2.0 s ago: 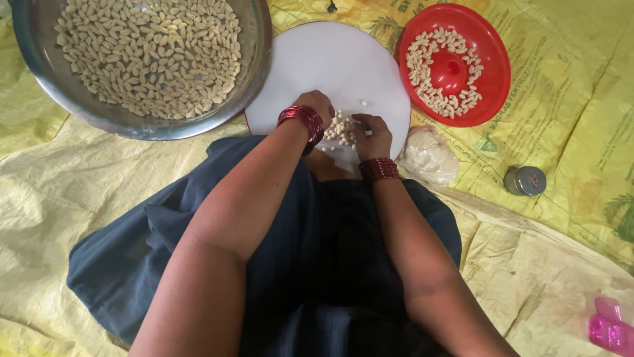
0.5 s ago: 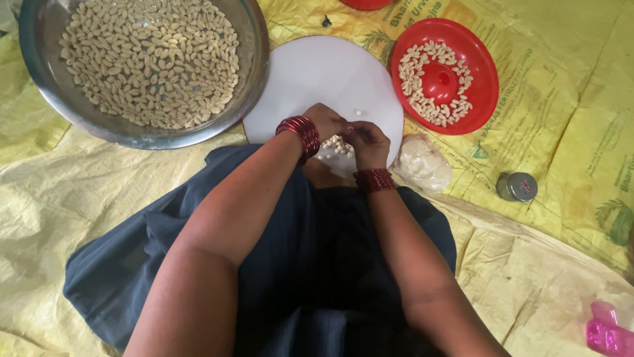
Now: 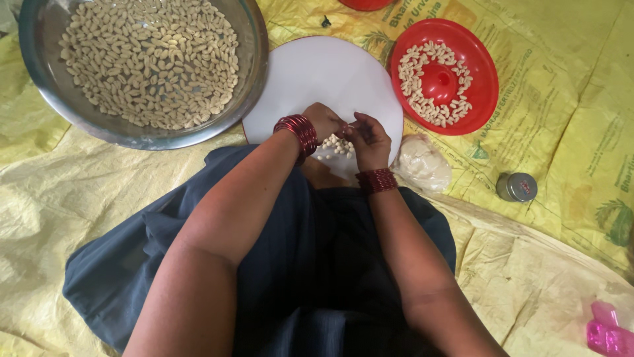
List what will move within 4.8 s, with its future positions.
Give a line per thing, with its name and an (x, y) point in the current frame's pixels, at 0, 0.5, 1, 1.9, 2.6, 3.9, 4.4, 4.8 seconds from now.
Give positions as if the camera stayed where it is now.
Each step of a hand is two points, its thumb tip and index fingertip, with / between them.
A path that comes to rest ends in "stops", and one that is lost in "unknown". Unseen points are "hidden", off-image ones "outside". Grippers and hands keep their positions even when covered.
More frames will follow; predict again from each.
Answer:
left hand: (343, 126)/(344, 129) (342, 123)/(337, 130) (329, 111)/(328, 115) (309, 128)/(327, 114) (338, 126)/(340, 118) (347, 130)/(352, 126) (333, 104)/(336, 108) (340, 128)/(339, 116)
right hand: (348, 130)/(355, 115) (350, 128)/(349, 126) (386, 118)/(385, 116) (363, 130)/(359, 124) (341, 132)/(342, 127) (354, 129)/(355, 128) (359, 127)/(358, 120) (356, 127)/(358, 121)

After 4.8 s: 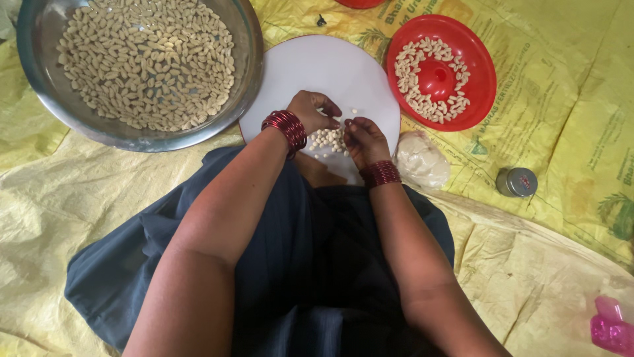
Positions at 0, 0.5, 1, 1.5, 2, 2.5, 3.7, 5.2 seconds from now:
left hand: (337, 126)/(337, 115) (339, 121)/(339, 123) (338, 122)/(340, 124) (330, 117)/(328, 117) (340, 113)/(334, 113) (341, 100)/(345, 108) (339, 120)/(342, 116) (332, 113)/(322, 118)
right hand: (353, 126)/(356, 119) (353, 127)/(353, 121) (357, 123)/(355, 116) (337, 133)/(336, 128) (343, 130)/(345, 122) (357, 128)/(352, 119) (364, 120)/(356, 121) (373, 118)/(378, 116)

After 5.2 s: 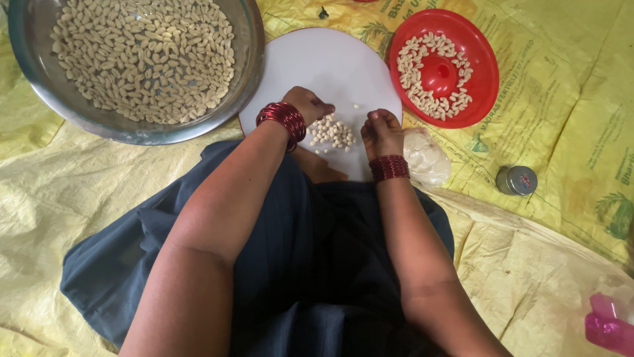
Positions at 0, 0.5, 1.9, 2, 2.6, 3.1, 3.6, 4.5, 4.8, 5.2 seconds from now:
left hand: (333, 109)/(322, 114) (324, 129)/(318, 124) (359, 100)/(345, 89) (356, 97)/(340, 87) (342, 129)/(341, 118) (334, 124)/(333, 122) (316, 97)/(317, 98) (323, 92)/(315, 111) (305, 112)/(299, 115) (310, 122)/(306, 123)
right hand: (374, 115)/(379, 113) (348, 125)/(351, 119) (333, 133)/(332, 128) (340, 127)/(339, 126) (343, 128)/(347, 120) (354, 121)/(350, 118) (379, 116)/(379, 112) (382, 111)/(371, 124) (358, 122)/(358, 115) (342, 126)/(346, 125)

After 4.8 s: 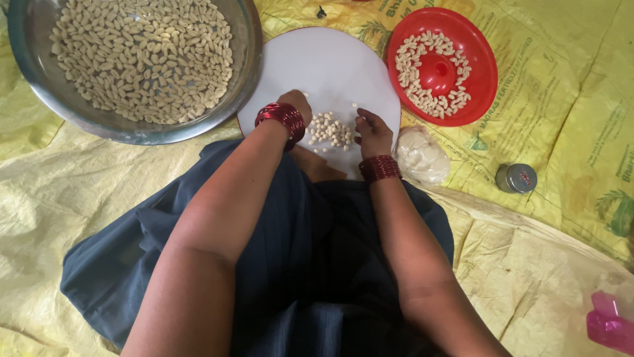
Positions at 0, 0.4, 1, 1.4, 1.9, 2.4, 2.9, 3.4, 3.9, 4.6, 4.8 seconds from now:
left hand: (305, 111)/(300, 113) (311, 121)/(307, 122) (288, 101)/(289, 86) (297, 122)/(296, 116) (309, 142)/(304, 129) (316, 139)/(319, 120) (313, 117)/(319, 107) (305, 147)/(303, 142) (307, 116)/(309, 110) (333, 120)/(333, 119) (334, 122)/(334, 124)
right hand: (359, 120)/(358, 113) (343, 124)/(347, 123) (370, 128)/(368, 111) (352, 131)/(340, 122) (332, 172)/(341, 129) (334, 141)/(332, 122) (351, 122)/(341, 110) (349, 145)/(353, 123) (327, 172)/(318, 176) (335, 124)/(336, 121) (335, 125)/(337, 116)

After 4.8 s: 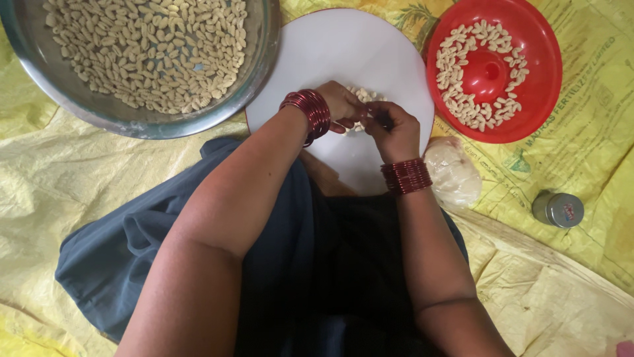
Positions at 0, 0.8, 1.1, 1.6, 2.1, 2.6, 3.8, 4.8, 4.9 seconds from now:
left hand: (364, 114)/(364, 115) (343, 70)/(337, 92) (347, 90)/(345, 90) (356, 96)/(355, 97) (351, 99)/(359, 94) (359, 96)/(355, 98) (340, 80)/(324, 89) (351, 102)/(346, 98) (355, 97)/(342, 96)
right hand: (364, 119)/(368, 108) (413, 94)/(398, 109) (395, 104)/(385, 99) (395, 101)/(393, 100) (394, 105)/(385, 95) (380, 107)/(380, 112) (407, 91)/(401, 99) (399, 102)/(396, 92) (402, 100)/(395, 91)

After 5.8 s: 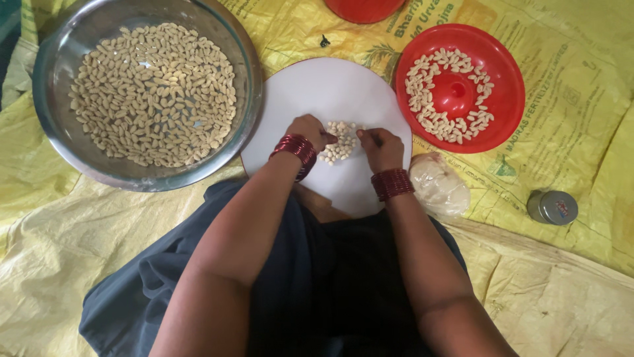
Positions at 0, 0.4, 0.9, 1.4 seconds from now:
pile of small dough pellets: (340, 141) (342, 143) (348, 130) hidden
left hand: (335, 140)/(323, 140) (332, 141)/(340, 128) (286, 125)/(275, 106) (292, 130)/(281, 115)
right hand: (360, 134)/(366, 136) (359, 145)/(354, 131) (326, 167)/(319, 150) (337, 139)/(335, 125)

